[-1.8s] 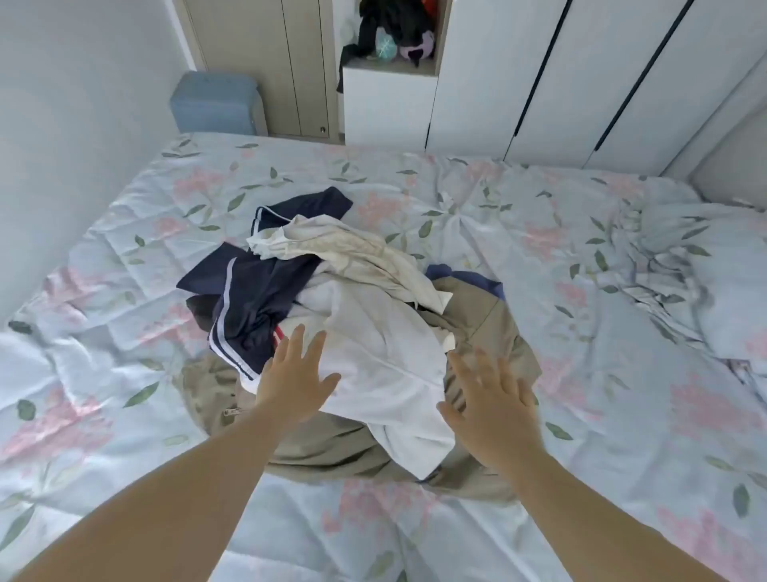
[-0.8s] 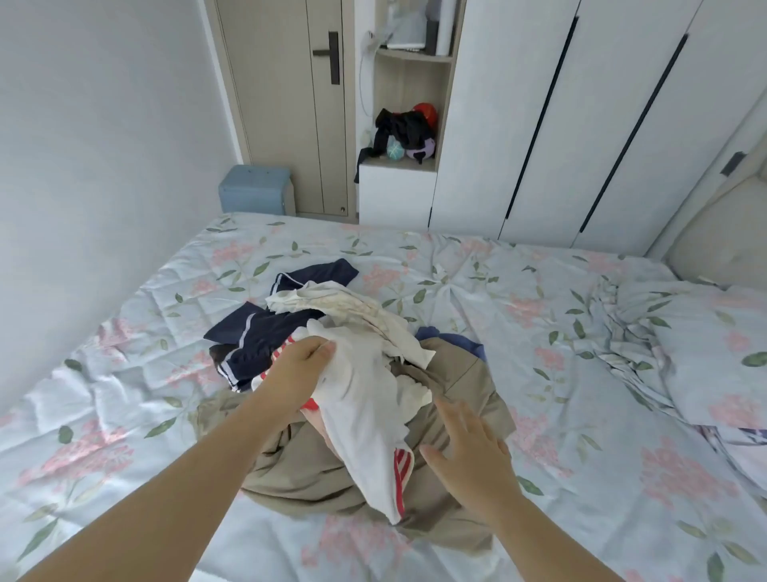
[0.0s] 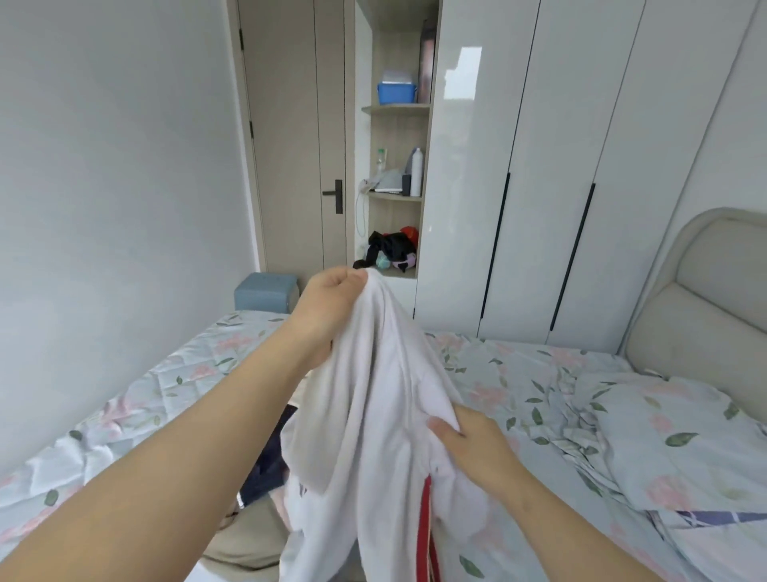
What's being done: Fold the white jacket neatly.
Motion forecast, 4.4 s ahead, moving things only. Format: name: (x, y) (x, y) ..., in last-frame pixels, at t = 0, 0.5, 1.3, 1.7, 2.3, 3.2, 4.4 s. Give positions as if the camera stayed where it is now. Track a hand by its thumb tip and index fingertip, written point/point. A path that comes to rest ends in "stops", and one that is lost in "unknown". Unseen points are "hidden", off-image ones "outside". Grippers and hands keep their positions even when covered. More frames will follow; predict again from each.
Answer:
white hooded jacket with red stripes: (372, 450) (418, 534) outside outside outside (442, 533) (364, 501)
left hand: (360, 272)/(360, 289) (444, 490)/(422, 428) outside outside (469, 565)/(474, 570) (417, 418)/(426, 430) (355, 424)/(376, 438)
right hand: (431, 416)/(423, 420) (465, 418)/(457, 419) (504, 562)/(501, 568) outside outside (441, 382)/(458, 409) (436, 369)/(427, 381)

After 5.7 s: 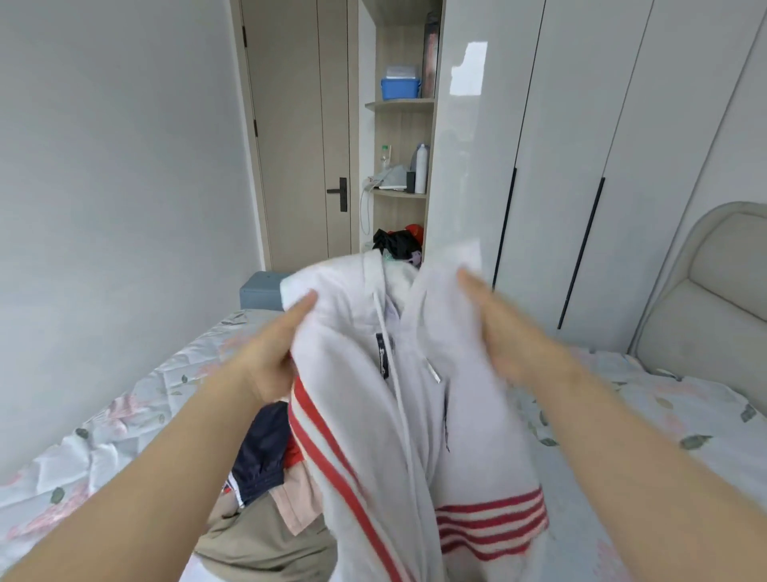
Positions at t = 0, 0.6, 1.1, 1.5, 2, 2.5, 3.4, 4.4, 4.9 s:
white hooded jacket with red stripes: (413, 456) (398, 480) (435, 547) outside hidden hidden outside outside outside
left hand: (320, 297)/(344, 319) (335, 332)/(325, 344) (320, 316)/(310, 336) (296, 341)/(306, 355) (212, 279)/(227, 303) (391, 391)/(409, 418) outside (518, 483)/(520, 484) (526, 542)/(518, 510)
right hand: (450, 274)/(434, 286) (489, 350)/(488, 354) (543, 348)/(587, 375) (590, 422)/(621, 437) unknown

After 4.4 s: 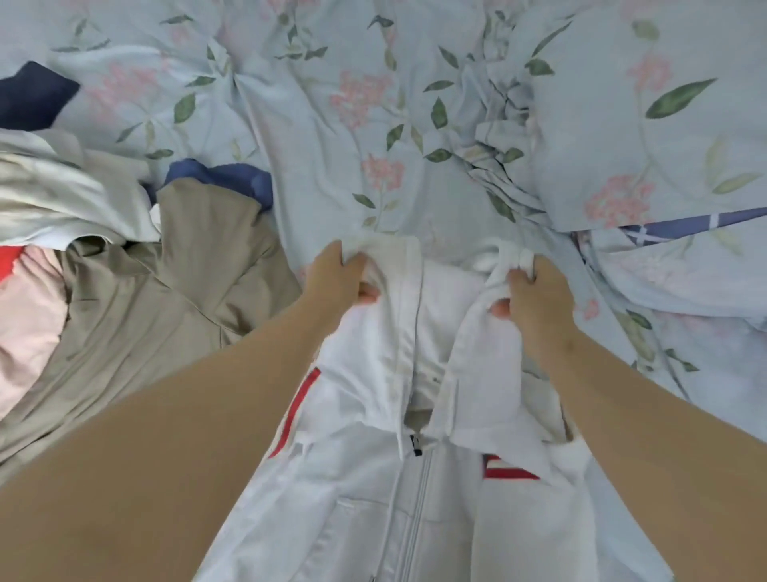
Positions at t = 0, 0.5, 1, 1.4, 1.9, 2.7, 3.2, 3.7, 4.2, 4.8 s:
white hooded jacket with red stripes: (413, 492) (403, 399) (394, 409) (399, 433) (413, 477) (439, 474) (468, 483) (430, 463) (409, 461) (413, 515)
left hand: (357, 255)/(361, 256) (378, 326)/(373, 283) (427, 444)/(412, 411) (437, 468)/(428, 421) (475, 527)/(462, 473) (547, 502)/(519, 452) (570, 471)/(554, 418) (514, 524)/(510, 465) outside outside
right hand: (515, 272)/(511, 265) (450, 335)/(460, 294) (506, 442)/(548, 431) (542, 535)/(582, 521) outside (644, 566)/(650, 574) (736, 475)/outside (598, 543)/(598, 554) outside outside

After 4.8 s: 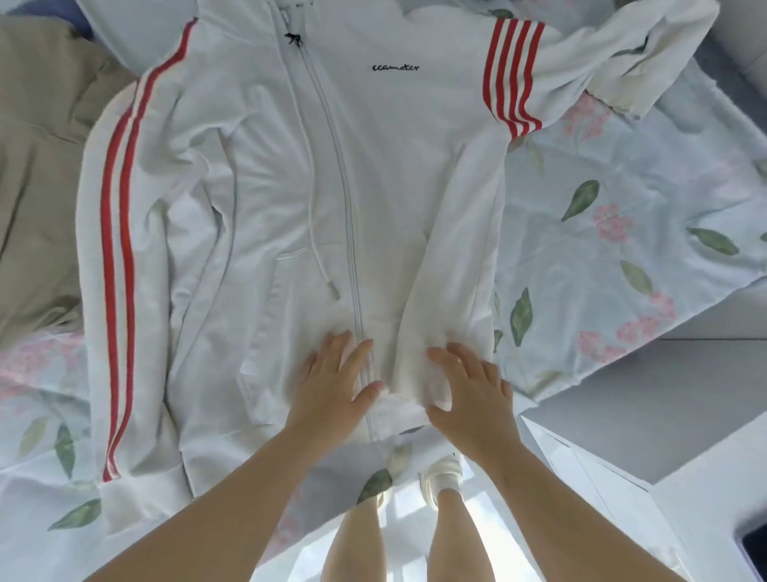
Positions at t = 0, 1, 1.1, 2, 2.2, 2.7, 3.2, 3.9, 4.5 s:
white hooded jacket with red stripes: (336, 216) (353, 213) (343, 213) (315, 212) (302, 204) (221, 179) (222, 123) (229, 101) (304, 157)
left hand: (381, 378)/(367, 328) (401, 421)/(393, 358) (394, 418)/(382, 378) (118, 372)/(94, 368) (103, 362)/(113, 379) outside outside outside (139, 199)/(122, 194)
right hand: (430, 392)/(430, 339) (507, 391)/(494, 350) (500, 376)/(495, 352) (238, 361)/(233, 316) (239, 355)/(242, 319) (178, 259)/(190, 225) (63, 156)/(92, 162) (154, 88)/(149, 100) (302, 149)/(308, 115)

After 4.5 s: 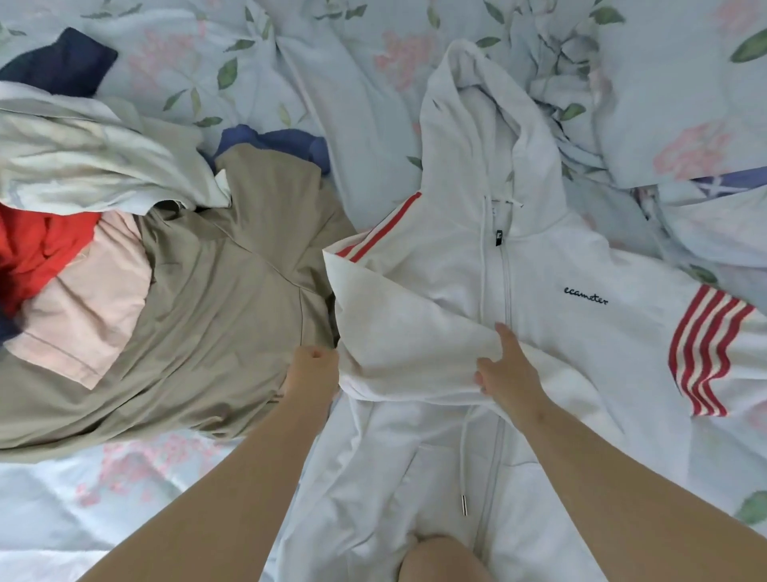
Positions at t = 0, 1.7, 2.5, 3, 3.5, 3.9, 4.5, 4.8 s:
white hooded jacket with red stripes: (491, 384) (491, 379) (494, 376) (515, 370) (506, 369) (533, 374) (522, 368) (532, 368)
left hand: (330, 365)/(324, 365) (420, 375)/(443, 325) (490, 366)/(482, 321) (589, 378)/(554, 338) (618, 346)/(596, 323) (575, 327)/(545, 302) (607, 324)/(570, 292) (634, 296)/(631, 291)
right hand: (483, 361)/(494, 320) (606, 393)/(621, 401) (601, 379)/(617, 384) (765, 400)/(749, 417) outside outside (647, 365)/(658, 350) (664, 376)/(661, 371)

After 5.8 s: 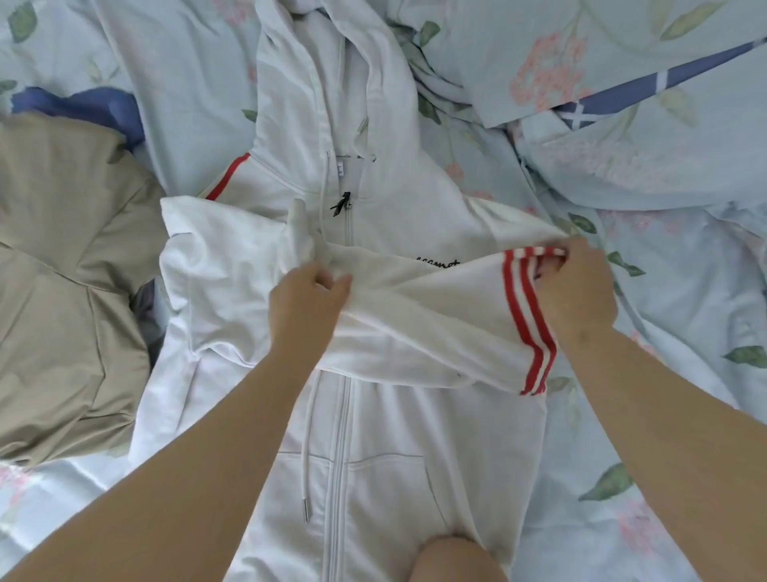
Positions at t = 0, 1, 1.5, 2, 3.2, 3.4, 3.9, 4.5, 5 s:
white hooded jacket with red stripes: (348, 360) (343, 363) (343, 360) (341, 363) (347, 292) (350, 282) (342, 320) (352, 336) (338, 348)
left hand: (343, 269)/(332, 289) (255, 263)/(258, 258) (217, 293)/(214, 287) (181, 305)/(174, 297) (305, 209)/(296, 181) (303, 207)/(295, 177) (271, 174)/(277, 167) (289, 160)/(277, 158) (253, 239)/(265, 249)
right hand: (564, 247)/(561, 243) (408, 349)/(432, 293) (418, 289)/(427, 268) (395, 247)/(400, 220) (351, 97)/(358, 64) (367, 60)/(374, 20) (392, 198)/(383, 184) (397, 224)/(399, 219) (410, 237)/(407, 255)

